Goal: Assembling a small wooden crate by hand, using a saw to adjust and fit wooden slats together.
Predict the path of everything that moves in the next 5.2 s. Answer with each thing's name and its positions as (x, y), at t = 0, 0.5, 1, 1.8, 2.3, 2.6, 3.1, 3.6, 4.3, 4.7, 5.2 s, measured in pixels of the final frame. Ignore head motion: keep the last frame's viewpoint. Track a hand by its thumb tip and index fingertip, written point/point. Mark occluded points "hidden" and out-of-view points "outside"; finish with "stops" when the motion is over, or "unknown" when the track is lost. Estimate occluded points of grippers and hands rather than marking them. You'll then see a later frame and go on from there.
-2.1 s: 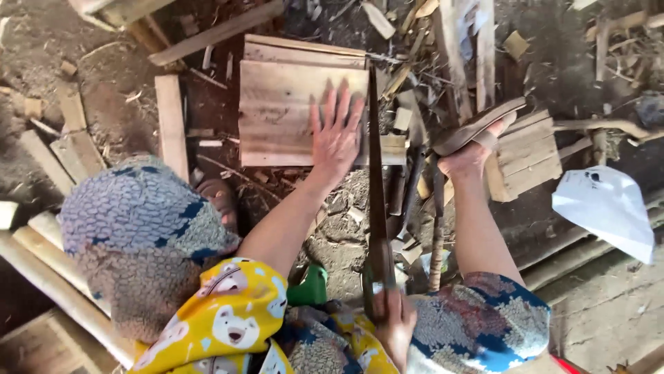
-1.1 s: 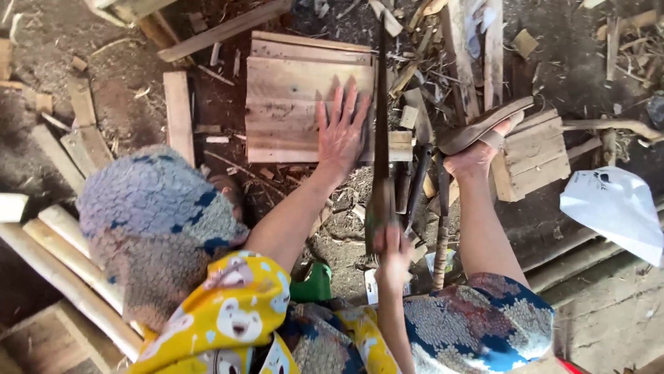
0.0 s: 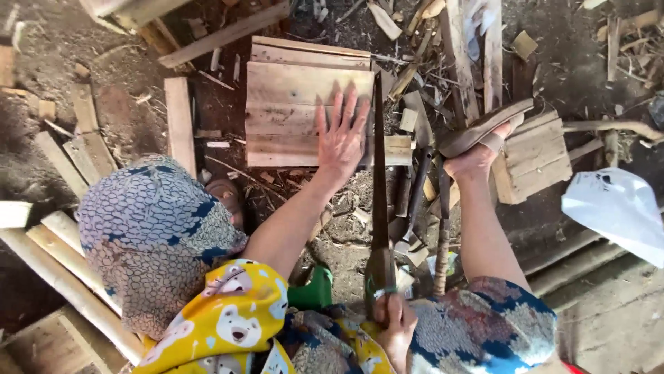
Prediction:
hand saw with wooden handle: (380, 213) (383, 172) (385, 148) (385, 146) (382, 170) (384, 144) (380, 174) (379, 211) (386, 216) stops
left hand: (352, 128)/(368, 96) (353, 122)/(370, 102) (349, 130)/(371, 98) (346, 135)/(372, 103) (351, 128)/(370, 97) (348, 130)/(371, 97) (353, 128)/(370, 100) (354, 129)/(371, 99) (363, 126)/(365, 99) (289, 105)/(274, 76) (284, 105)/(264, 80)
right hand: (393, 300)/(380, 314) (394, 251)/(383, 263) (391, 226)/(376, 235) (396, 222)/(377, 237) (390, 251)/(377, 264) (392, 220)/(381, 233) (389, 256)/(374, 272) (393, 303)/(376, 310) (397, 304)/(384, 293) (409, 303)/(390, 287) (400, 295)/(384, 285)

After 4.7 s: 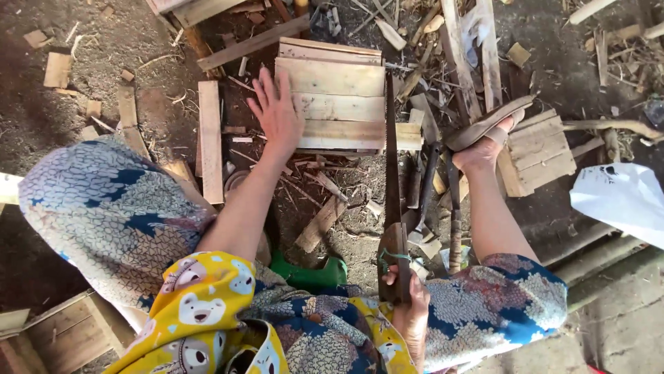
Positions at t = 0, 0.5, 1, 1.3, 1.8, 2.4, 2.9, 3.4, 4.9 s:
hand saw with wooden handle: (392, 197) (390, 196) (388, 196) (388, 196) (387, 194) (386, 193) (386, 190) (387, 146) (431, 152)
left hand: (296, 98)/(282, 71) (291, 98)/(273, 74) (291, 93)/(270, 74) (291, 92)/(273, 74) (370, 115)/(361, 83) (380, 114)/(373, 80) (376, 111)/(368, 79) (374, 112)/(369, 85) (371, 104)/(365, 77)
right hand: (413, 281)/(394, 268) (404, 275)/(388, 267) (400, 276)/(385, 270) (400, 274)/(386, 269) (395, 273)/(384, 268) (386, 274)/(378, 272) (393, 269)/(378, 275) (398, 207)/(380, 223) (415, 240)/(401, 250)

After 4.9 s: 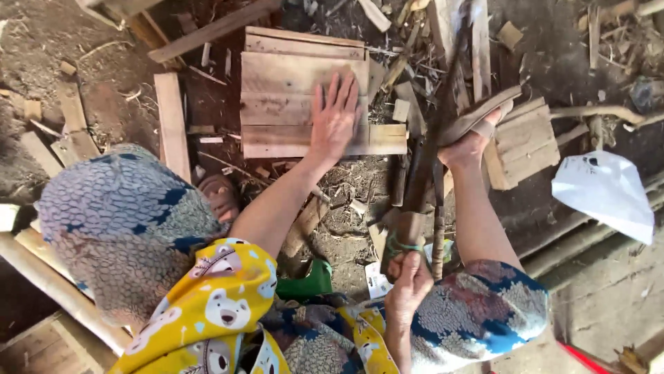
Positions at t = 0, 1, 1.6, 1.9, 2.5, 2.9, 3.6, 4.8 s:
hand saw with wooden handle: (426, 161) (386, 176) (378, 180) (376, 193) (378, 148) stops
left hand: (361, 105)/(354, 77) (370, 147)/(359, 122) (365, 127)/(361, 94) (361, 116)/(360, 86) (349, 114)/(363, 88) (362, 117)/(366, 94) (357, 118)/(363, 90) (347, 121)/(367, 95)
right hand: (410, 254)/(396, 264) (387, 256)/(375, 268) (384, 255)/(375, 266) (383, 272)/(372, 283) (382, 219)/(374, 233) (382, 231)/(373, 245) (384, 220)/(374, 234) (386, 227)/(375, 238)

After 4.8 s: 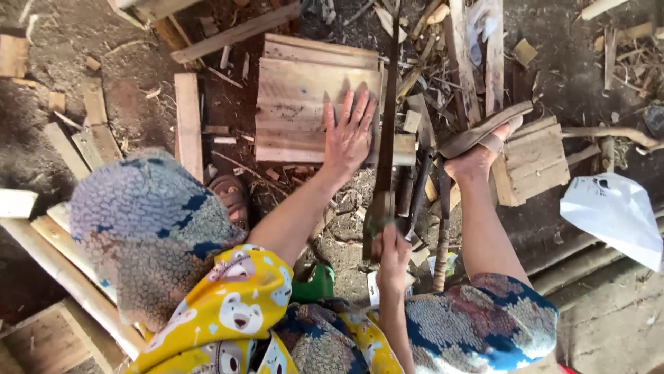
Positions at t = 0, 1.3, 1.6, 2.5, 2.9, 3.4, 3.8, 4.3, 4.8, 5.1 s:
hand saw with wooden handle: (385, 151) (376, 191) (381, 155) (381, 159) (378, 200) (404, 192) (424, 191) (432, 194) stops
long pale wooden slat: (335, 148) (335, 148) (335, 148) (335, 148) (335, 148) (342, 136) (342, 140) stops
left hand: (354, 122)/(376, 97) (358, 123)/(367, 90) (356, 116)/(369, 87) (355, 119)/(373, 91) (363, 118)/(366, 85) (371, 152)/(370, 122) (368, 154)/(378, 119) (380, 162)/(386, 127) (357, 125)/(381, 126) (367, 171)/(378, 128)
right hand: (388, 228)/(377, 238) (382, 263)/(371, 281) (387, 226)/(380, 230) (383, 238)/(372, 249) (385, 274)/(373, 292) (397, 279)/(383, 292) (407, 276)/(391, 288) (413, 273)/(397, 284) stops

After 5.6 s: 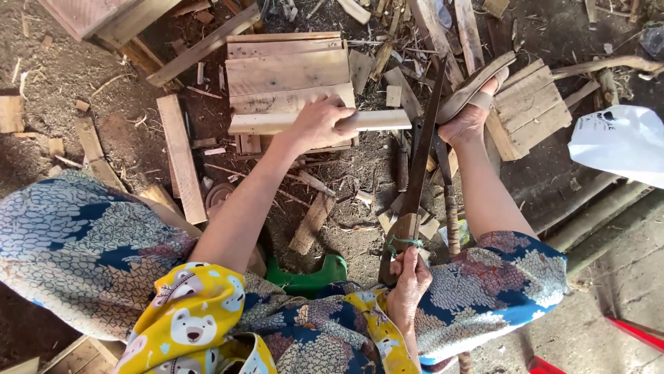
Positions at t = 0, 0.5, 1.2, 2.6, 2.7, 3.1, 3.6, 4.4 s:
hand saw with wooden handle: (417, 175) (389, 161) (392, 152) (404, 152) (403, 156) (386, 156) (366, 159) (365, 155)
long pale wooden slat: (321, 123) (316, 128) (312, 130) (315, 136) stops
left hand: (351, 128)/(354, 115) (347, 125)/(348, 110) (355, 135)/(350, 110) (344, 146)/(350, 127) (346, 144)/(347, 123) (347, 124)/(347, 113) (341, 122)/(340, 108) (344, 122)/(347, 111)
right hand: (413, 250)/(400, 260) (394, 244)/(384, 258) (398, 234)/(381, 247) (406, 234)/(390, 247) (402, 237)/(389, 249) (391, 239)/(381, 250) (377, 235)/(369, 250) (377, 233)/(370, 249)

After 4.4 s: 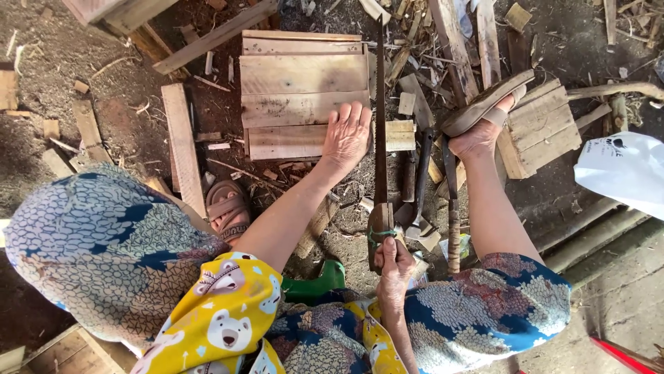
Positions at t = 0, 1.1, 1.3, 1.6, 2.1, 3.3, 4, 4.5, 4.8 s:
hand saw with wooden handle: (381, 161) (381, 141) (380, 184) (380, 165) (380, 185) (381, 196) (429, 175) stops
long pale wooden slat: (332, 139) (329, 139) (328, 140) (330, 138) (330, 139) (330, 139) (331, 139) (332, 141) (335, 125)
left hand: (360, 125)/(365, 114) (351, 121)/(353, 115) (359, 130)/(363, 118) (359, 123)/(361, 114) (358, 127)/(362, 109) (358, 125)/(360, 110) (374, 149)/(371, 116) (360, 156)/(366, 125) (356, 124)/(371, 117)
right hand: (387, 240)/(378, 256) (391, 220)/(381, 241) (395, 257)/(383, 283) (387, 243)/(378, 261) (390, 259)/(381, 274) (393, 271)/(383, 287) (417, 273)/(402, 285) stops

